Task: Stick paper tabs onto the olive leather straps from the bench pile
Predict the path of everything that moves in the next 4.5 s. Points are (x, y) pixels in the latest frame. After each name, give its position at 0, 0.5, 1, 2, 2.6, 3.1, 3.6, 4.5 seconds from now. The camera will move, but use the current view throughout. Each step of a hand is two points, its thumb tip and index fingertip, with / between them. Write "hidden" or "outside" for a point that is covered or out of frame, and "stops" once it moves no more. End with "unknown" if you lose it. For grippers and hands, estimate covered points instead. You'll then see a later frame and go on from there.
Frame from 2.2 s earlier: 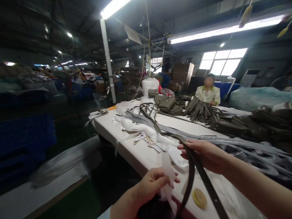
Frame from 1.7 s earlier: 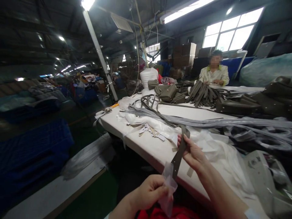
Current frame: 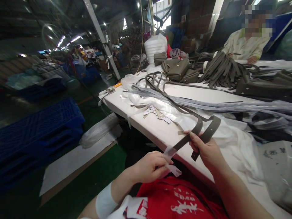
pair of olive leather straps: (187, 112) (181, 113) (185, 116) (184, 111) (185, 114) (187, 116) (188, 114) (210, 115)
translucent white strap sleeve: (171, 161) (168, 159) (170, 163) (167, 166) (172, 152) (170, 158) (170, 152) (169, 153)
left hand: (169, 169)/(174, 173) (172, 156)/(173, 162) (178, 160)/(177, 164) (174, 149)/(175, 159) (174, 153)/(174, 141) (175, 145)/(178, 157) (170, 143)/(170, 155) (169, 146)/(171, 157)
right hand: (191, 134)/(185, 133) (181, 143)/(176, 152) (239, 129)/(209, 135) (180, 138)/(177, 139) (183, 135)/(182, 143) (187, 129)/(186, 141) (193, 122)/(187, 130) (210, 118)/(203, 126)

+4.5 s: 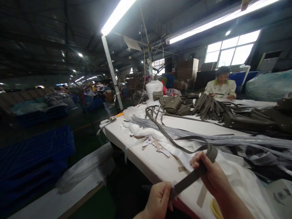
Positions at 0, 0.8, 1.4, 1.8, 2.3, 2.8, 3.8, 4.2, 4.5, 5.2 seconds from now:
pair of olive leather straps: (203, 149) (201, 156) (194, 161) (189, 167) (185, 173) (183, 173) (184, 164) (181, 166) (185, 169) (177, 166)
translucent white strap sleeve: (172, 195) (175, 193) (176, 190) (179, 192) (174, 201) (176, 198) (177, 189) (179, 179) (182, 177) (176, 173)
left hand: (170, 185)/(174, 202) (174, 181)/(177, 198) (175, 177)/(182, 191) (177, 174)/(183, 186) (178, 171)/(185, 182) (178, 164)/(185, 174) (180, 148)/(188, 157) (185, 116)/(189, 127) (191, 117)/(196, 128) (186, 104)/(193, 116)
right hand: (202, 152)/(199, 160) (191, 156)/(185, 163) (193, 148)/(191, 157) (194, 147)/(191, 155) (192, 148)/(188, 158) (187, 140)/(185, 152) (187, 118)/(184, 133) (181, 101)/(171, 117) (202, 78)/(191, 100) (202, 88)/(192, 90)

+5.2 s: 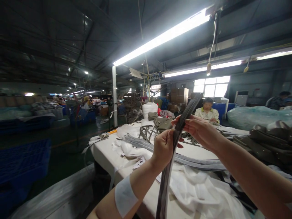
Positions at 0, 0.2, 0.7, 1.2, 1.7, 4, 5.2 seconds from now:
pair of olive leather straps: (166, 176) (164, 175) (162, 179) (162, 186) (165, 185) (180, 152) hidden
translucent white strap sleeve: (165, 184) (163, 182) (161, 185) (162, 189) (165, 188) (180, 152) hidden
left hand: (173, 129)/(179, 138) (170, 125)/(176, 132) (169, 128)/(175, 136) (174, 128)/(181, 137) (177, 122)/(181, 132) (138, 129)/(136, 128) (157, 206)/(158, 196)
right hand: (182, 120)/(177, 120) (171, 126)/(167, 125) (170, 123)/(166, 126) (182, 101)/(179, 107) (179, 97)/(177, 98) (242, 169)/(239, 164) (191, 186)/(190, 188)

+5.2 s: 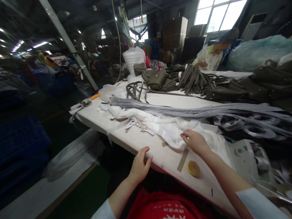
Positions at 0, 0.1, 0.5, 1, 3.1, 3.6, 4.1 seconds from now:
translucent white strap sleeve: hidden hidden hidden (166, 121) (149, 167) (148, 171) (162, 170)
left hand: (151, 157)/(150, 149) (149, 159)/(150, 152) (149, 164)/(150, 157) (146, 164)/(148, 158) (116, 177)/(121, 172) (139, 181)/(133, 150) (146, 185)/(145, 186)
right hand: (183, 136)/(181, 137) (179, 134)/(178, 136) (168, 122)/(169, 120) (168, 120)/(167, 120) unknown

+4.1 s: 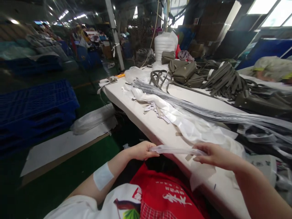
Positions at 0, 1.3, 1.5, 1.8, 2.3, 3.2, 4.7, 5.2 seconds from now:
translucent white strap sleeve: (176, 150) (179, 149) (182, 146) (184, 143) (185, 149) (182, 150) (150, 128) (156, 141)
left hand: (160, 156)/(156, 157) (175, 154)/(181, 145) (175, 149)/(179, 150) (180, 146)/(180, 156) (189, 157)/(185, 160) (172, 125)/(173, 127) (142, 84)/(134, 102) (157, 129)/(135, 129)
right hand: (193, 159)/(193, 157) (180, 152)/(177, 148) (190, 152)/(186, 137) (197, 152)/(191, 135) (198, 144)/(197, 148) (194, 140)/(192, 143) (160, 161)/(163, 167) (167, 150)/(166, 155)

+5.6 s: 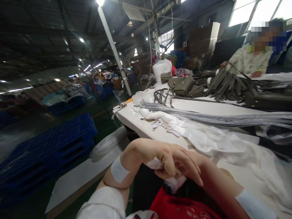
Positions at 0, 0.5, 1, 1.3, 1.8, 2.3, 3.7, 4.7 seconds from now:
translucent white strap sleeve: (171, 179) (179, 158) (180, 157) (182, 162) (190, 165) (191, 166) (179, 139) (184, 139)
olive leather strap: (198, 100) (198, 100) (198, 100) (198, 100) (198, 100) (198, 100) (199, 107) (185, 102)
left hand: (183, 185)/(165, 174) (166, 141)/(172, 141) (176, 144)/(182, 142) (191, 171)/(194, 159) (195, 169)/(194, 175) (196, 171)/(193, 178) (180, 140)/(180, 147) (192, 128)/(194, 133)

